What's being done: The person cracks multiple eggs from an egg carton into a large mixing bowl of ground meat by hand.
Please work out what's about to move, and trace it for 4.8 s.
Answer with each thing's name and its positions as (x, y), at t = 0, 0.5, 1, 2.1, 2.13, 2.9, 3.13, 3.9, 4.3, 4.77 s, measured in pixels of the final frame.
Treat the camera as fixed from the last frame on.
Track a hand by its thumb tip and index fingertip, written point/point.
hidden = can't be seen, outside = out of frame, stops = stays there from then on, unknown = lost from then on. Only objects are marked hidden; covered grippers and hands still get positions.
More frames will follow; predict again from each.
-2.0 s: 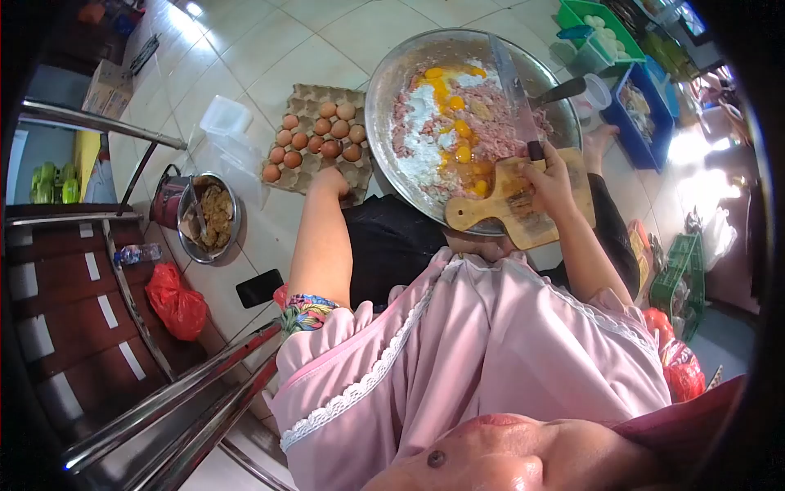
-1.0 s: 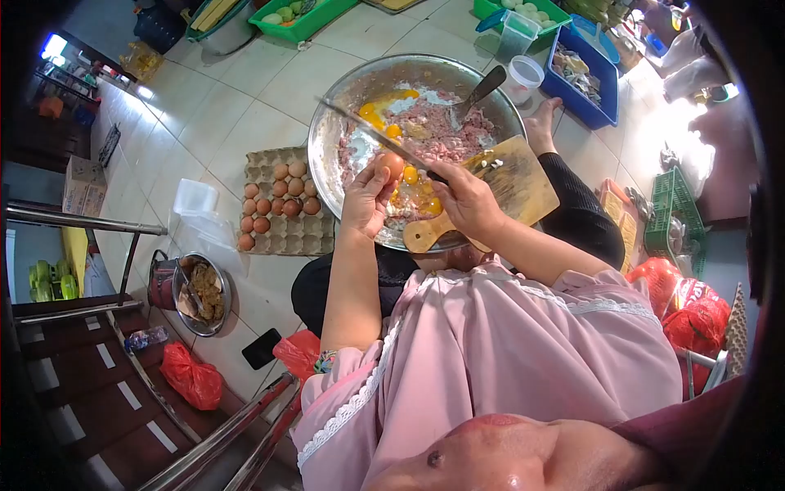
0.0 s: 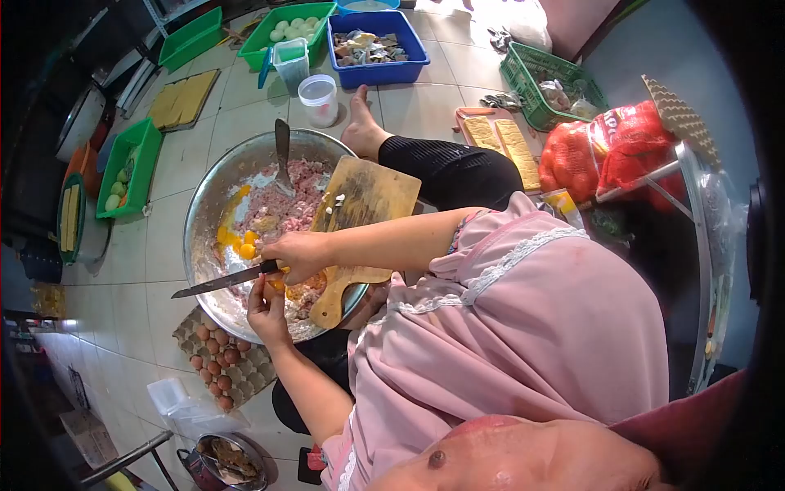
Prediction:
black-handled kitchen knife: (227, 280) (222, 263) (222, 265) (221, 264) (221, 264) (219, 266) (216, 260) (216, 244) (231, 235) (293, 284)
brown egg: (272, 279) (269, 279) (269, 281) (268, 280) (268, 280) (270, 281) (268, 282) (271, 279) (257, 293) (257, 294)
left hand: (279, 289)/(263, 274) (278, 290)/(256, 277) (279, 295)/(260, 279) (272, 303)/(259, 283) (271, 303)/(259, 283) (270, 303)/(262, 285) (272, 304)/(261, 283) (283, 302)/(267, 274) (267, 305)/(246, 278) (264, 304)/(251, 277)
right hand: (286, 281)/(275, 265) (284, 274)/(268, 256) (285, 271)/(272, 258) (284, 268)/(271, 256) (284, 268)/(271, 257) (287, 270)/(271, 259) (281, 271)/(268, 259) (273, 271)/(262, 252) (283, 258)/(274, 237) (344, 264)/(329, 255)

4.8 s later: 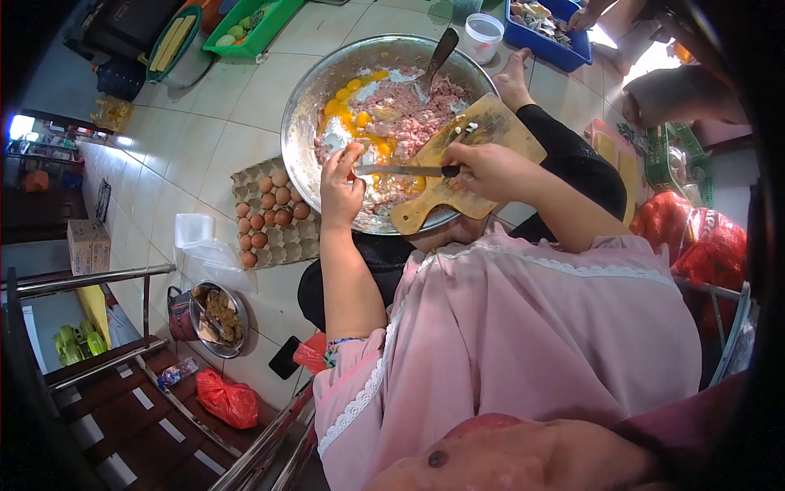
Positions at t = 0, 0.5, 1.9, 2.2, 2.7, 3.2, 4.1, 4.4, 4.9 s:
black-handled kitchen knife: (405, 171) (403, 175) (411, 153) (416, 149) (418, 149) (384, 138) (329, 146) stops
brown egg: (352, 167) (353, 167) (299, 230) stops
brown egg: (259, 239) (259, 239) (259, 239) (255, 237) (257, 239) (321, 177) (367, 168) stops
left hand: (355, 179)/(361, 147) (356, 179)/(366, 151) (257, 239)/(251, 235) (255, 236)/(248, 233) (263, 239)/(251, 236) (312, 177)/(312, 167) (371, 170)/(367, 159) (375, 173)/(372, 160) (379, 181)/(372, 159)
right hand: (464, 178)/(452, 164) (459, 184)/(449, 171) (470, 168)/(459, 148) (473, 166)/(463, 145) (473, 171)/(465, 151) (439, 174)/(432, 152) (384, 176)/(384, 153) (387, 178)/(384, 157) (399, 170)/(387, 151)

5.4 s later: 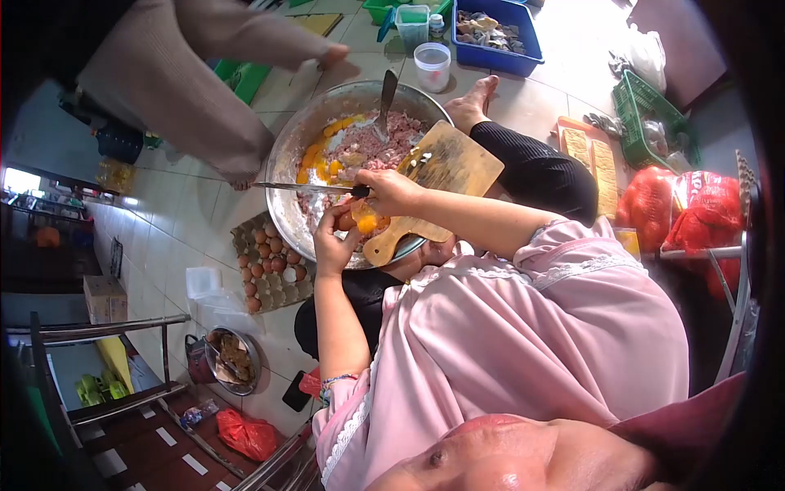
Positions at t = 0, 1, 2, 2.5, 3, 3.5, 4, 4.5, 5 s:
black-handled kitchen knife: (312, 188) (359, 152) (457, 97) (443, 107) (429, 115) (389, 125) (349, 179) (306, 171) (301, 188)
brown egg: (348, 217) (371, 189) (270, 249) (270, 267) (270, 281) stops
brown egg: (256, 269) (256, 269) (256, 269) (256, 269) (253, 266) (240, 238) (329, 187) (341, 191) (343, 198)
left hand: (353, 226)/(347, 206) (363, 212)/(367, 181) (277, 253)/(267, 250) (261, 273)/(248, 275) (244, 260)/(247, 268) (237, 242)/(236, 240) (326, 192)/(323, 183) (344, 194)/(333, 183) (348, 195)/(341, 190)
right hand: (368, 200)/(359, 186) (405, 183)/(404, 165) (470, 158)/(472, 145) (458, 156)/(461, 148) (445, 157)/(449, 150) (433, 158)/(429, 144) (392, 199)/(372, 184) (361, 189)/(355, 169) (363, 199)/(348, 178)

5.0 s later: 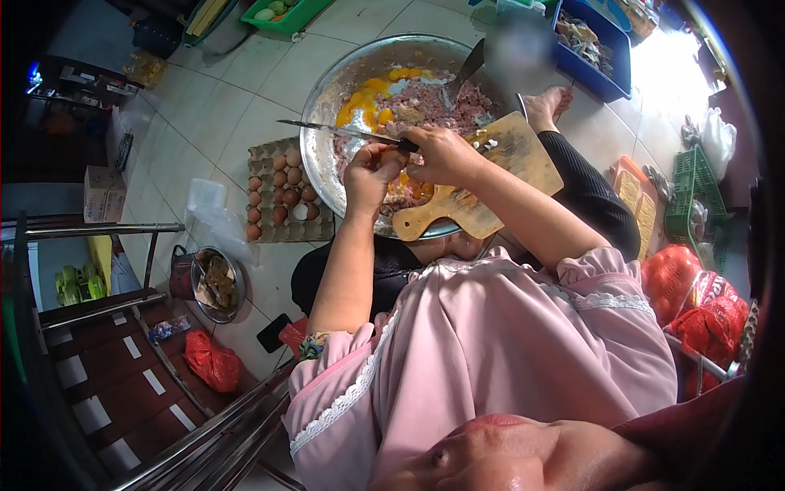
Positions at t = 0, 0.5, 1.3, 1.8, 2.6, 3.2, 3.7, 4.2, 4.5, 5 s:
black-handled kitchen knife: (350, 133) (351, 129) (353, 111) (345, 98) (380, 90) (426, 95) (448, 100) (452, 99) (460, 99) (374, 138)
brown egg: (391, 157) (394, 156) (389, 156) (389, 139) (368, 157) (273, 179) (282, 178) stops
brown egg: (253, 232) (253, 232) (253, 232) (253, 232) (253, 232) (253, 232) (247, 231) (250, 234) (251, 234) (328, 147)
left hand: (400, 158)/(393, 149) (402, 158)/(396, 148) (394, 164)/(393, 136) (392, 167)/(398, 134) (374, 163)/(369, 147) (270, 182)/(261, 180) (253, 223)/(248, 222) (257, 229)/(245, 225) (258, 228)/(243, 230) (319, 154)/(325, 144)
right hand: (416, 168)/(406, 139) (415, 168)/(407, 138) (422, 151)/(411, 129) (419, 146)/(407, 120) (420, 154)/(418, 133) (450, 160)/(449, 144) (467, 163)/(467, 147) (471, 165)/(474, 153) (477, 164)/(480, 150) (421, 171)/(418, 152)

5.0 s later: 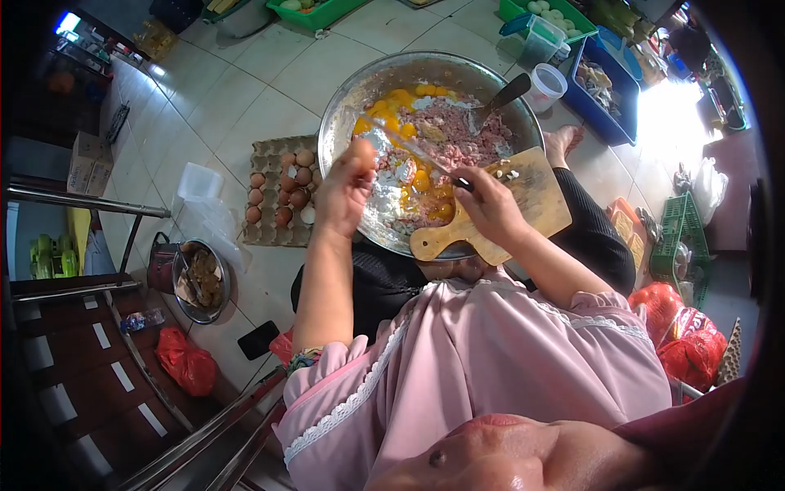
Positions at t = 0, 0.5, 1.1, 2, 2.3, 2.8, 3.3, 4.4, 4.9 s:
black-handled kitchen knife: (417, 152) (394, 139) (372, 150) (378, 137) (391, 142) (394, 147) (404, 133) (444, 120) (467, 124)
brown egg: (361, 152) (393, 163) (404, 180) (402, 176) (403, 180) (421, 183) (405, 181) (301, 181) (301, 181)
left hand: (353, 158)/(358, 149) (395, 174)/(390, 152) (411, 183)/(408, 172) (403, 194)/(415, 163) (397, 191)/(412, 166) (421, 197)/(426, 173) (421, 190)/(411, 170) (256, 202)/(244, 200) (254, 213)/(246, 210)
right hand: (461, 193)/(460, 173) (440, 189)/(440, 165) (421, 192)/(421, 168) (439, 179)/(427, 155) (442, 177)/(429, 159) (446, 189)/(443, 166) (440, 184)/(442, 164) (465, 185)/(468, 173) (482, 188)/(483, 175)

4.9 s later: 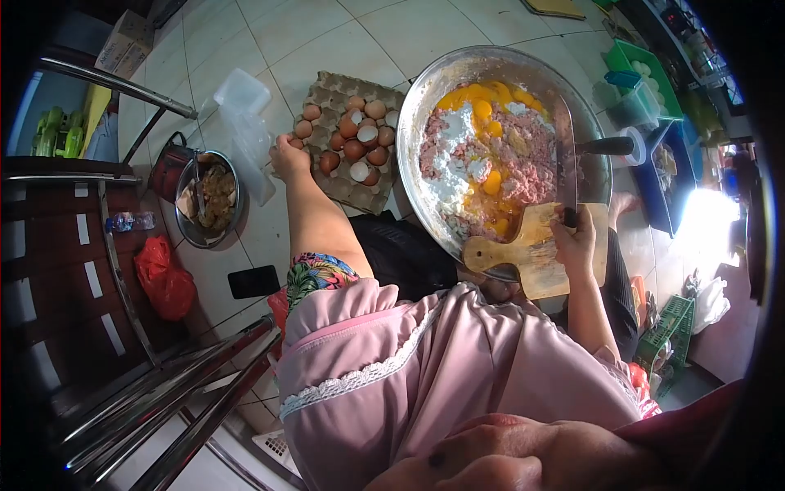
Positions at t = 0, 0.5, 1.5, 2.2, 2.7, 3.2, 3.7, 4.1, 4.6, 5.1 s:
black-handled kitchen knife: (565, 157) (531, 149) (482, 126) (506, 122) (509, 121) (512, 126) (524, 116) (524, 116) (521, 125) (546, 127)
brown egg: (294, 144) (391, 110) (492, 180) (510, 183) (515, 182) (515, 186) (504, 183) (400, 144) hidden hidden
left hand: (297, 147)/(289, 140) (388, 118)/(382, 104) (501, 191)/(499, 173) (498, 198)/(514, 176) (500, 194)/(525, 179) (499, 196)/(524, 183) (500, 200)/(521, 177) (413, 153)/(413, 132) (316, 132)/(301, 123) (312, 132)/(301, 119)
right hand: (552, 224)/(559, 212) (541, 211)/(551, 193) (506, 197)/(513, 173) (528, 198)/(531, 174) (533, 196)/(536, 176) (535, 201)/(537, 179) (515, 196)/(523, 176) (511, 197)/(521, 181) (517, 198)/(523, 186) (536, 194)/(542, 184)

